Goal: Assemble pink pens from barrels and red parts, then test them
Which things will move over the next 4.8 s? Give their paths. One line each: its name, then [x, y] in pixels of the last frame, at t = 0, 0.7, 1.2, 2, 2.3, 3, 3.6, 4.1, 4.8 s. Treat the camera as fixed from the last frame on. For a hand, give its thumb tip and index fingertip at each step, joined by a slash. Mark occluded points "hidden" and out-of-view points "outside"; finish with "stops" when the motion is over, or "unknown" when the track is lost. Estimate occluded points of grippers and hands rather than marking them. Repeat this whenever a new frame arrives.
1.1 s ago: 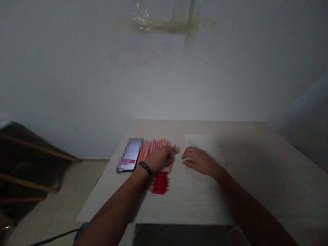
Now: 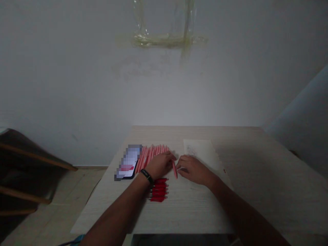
pink pen barrel with clip: [174, 165] [175, 164] [175, 163] [175, 159] [176, 158] [174, 158] stops
pink pen grip section: [176, 174] [175, 173] [174, 173] [178, 166] [179, 163] [183, 158] stops
left hand: [172, 164]/[176, 162] [171, 162]/[173, 163] [171, 161]/[177, 155] [171, 162]/[178, 158] [172, 162]/[179, 158] [175, 160]/[176, 159] stops
right hand: [180, 172]/[177, 172] [178, 177]/[172, 171] [178, 169]/[182, 169] [178, 168]/[182, 168] [181, 165]/[182, 167] [183, 160]/[184, 157] [182, 161]/[184, 160] [179, 157]/[182, 157] [183, 157]/[184, 158]

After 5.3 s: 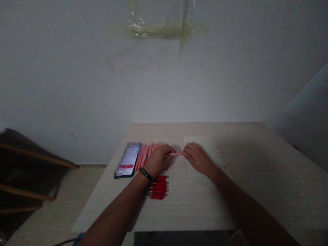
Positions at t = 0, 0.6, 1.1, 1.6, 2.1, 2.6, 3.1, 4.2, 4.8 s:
pink pen barrel with clip: [173, 154] [173, 155] [173, 155] [173, 155] [173, 155] [173, 155] [172, 154] [182, 163] [179, 164]
pink pen grip section: [181, 154] [181, 154] [182, 155] [182, 156] [183, 156] [183, 156] [185, 158] [191, 151] [187, 159]
thin white pen refill: hidden hidden hidden hidden hidden hidden [177, 156] [183, 147] [178, 155]
left hand: [175, 155]/[176, 155] [175, 156]/[177, 155] [176, 156]/[177, 156] [175, 157]/[177, 156] [175, 157]/[177, 156] [174, 156]/[176, 157] [173, 156]/[175, 156] [183, 165]/[187, 164] [172, 152]/[175, 151]
right hand: [183, 153]/[184, 157] [181, 156]/[182, 156] [181, 157]/[180, 156] [180, 158]/[180, 156] [181, 157]/[181, 157] [183, 158]/[180, 155] [185, 160]/[178, 158] [191, 153]/[187, 150] [187, 160]/[180, 158]

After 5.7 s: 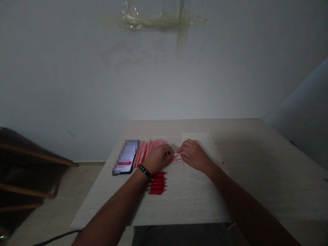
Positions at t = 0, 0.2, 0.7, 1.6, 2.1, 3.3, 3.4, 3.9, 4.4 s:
pink pen grip section: [182, 152] [183, 152] [187, 148] [190, 147] [192, 147] [184, 150] [183, 150] [182, 150] [180, 147]
left hand: [172, 156]/[173, 156] [171, 155]/[172, 156] [169, 152]/[170, 154] [169, 152]/[170, 154] [174, 155]/[174, 155] [169, 150]/[171, 151] stops
right hand: [183, 155]/[180, 155] [183, 153]/[181, 153] [188, 150]/[185, 149] [189, 148]/[189, 150] [190, 148]/[190, 149] [182, 151]/[181, 152] [181, 151]/[180, 153] [179, 152]/[179, 153] [181, 149]/[176, 146]

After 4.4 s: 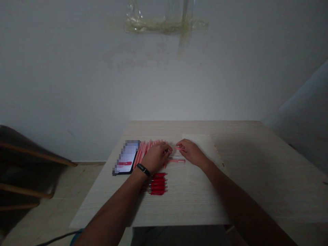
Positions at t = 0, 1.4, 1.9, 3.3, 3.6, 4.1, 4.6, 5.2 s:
left hand: [170, 151]/[172, 153] [163, 149]/[163, 148] [174, 162]/[172, 162] [169, 161]/[169, 161] [168, 162]/[169, 161] [168, 164]/[170, 162] [172, 164]/[172, 162] [172, 165]/[172, 163]
right hand: [181, 150]/[176, 147] [185, 154]/[186, 155] [180, 162]/[181, 161] [187, 158]/[187, 159] [185, 159]/[185, 159] [184, 160]/[184, 160] [185, 154]/[186, 154] [188, 151]/[188, 151]

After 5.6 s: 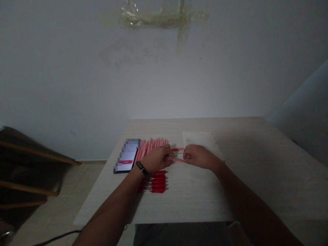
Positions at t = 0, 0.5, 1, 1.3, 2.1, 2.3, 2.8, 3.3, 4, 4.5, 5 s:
left hand: [172, 162]/[173, 160] [174, 161]/[175, 160] [171, 162]/[172, 161] [170, 162]/[171, 161] [171, 164]/[172, 163] [173, 165]/[174, 163] [175, 162]/[175, 160] [169, 149]/[170, 149] [170, 149]/[170, 151] [166, 147]/[166, 147] [178, 160]/[183, 151]
right hand: [186, 161]/[187, 160] [185, 164]/[186, 163] [186, 163]/[185, 162] [186, 154]/[187, 154] [176, 152]/[177, 152] [180, 149]/[182, 149] [185, 148]/[187, 149] [187, 150]/[188, 151] [185, 152]/[187, 152] [194, 152]/[193, 149] [195, 152]/[194, 149]

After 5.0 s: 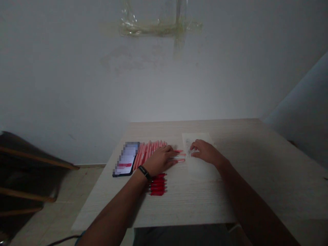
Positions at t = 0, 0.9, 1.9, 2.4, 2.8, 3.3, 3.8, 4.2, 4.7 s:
left hand: [177, 162]/[181, 153] [172, 157]/[175, 153] [172, 161]/[174, 161] [165, 149]/[166, 150] [163, 148]/[164, 148] [169, 154]/[170, 154] [170, 154]/[170, 156] [170, 152]/[170, 154] [172, 153]/[171, 156]
right hand: [194, 155]/[192, 151] [184, 154]/[185, 155] [193, 152]/[193, 152] [194, 149]/[195, 149] [193, 151]/[193, 150] [184, 155]/[184, 155] [185, 154]/[185, 154] [183, 153]/[184, 154] [181, 154]/[182, 154]

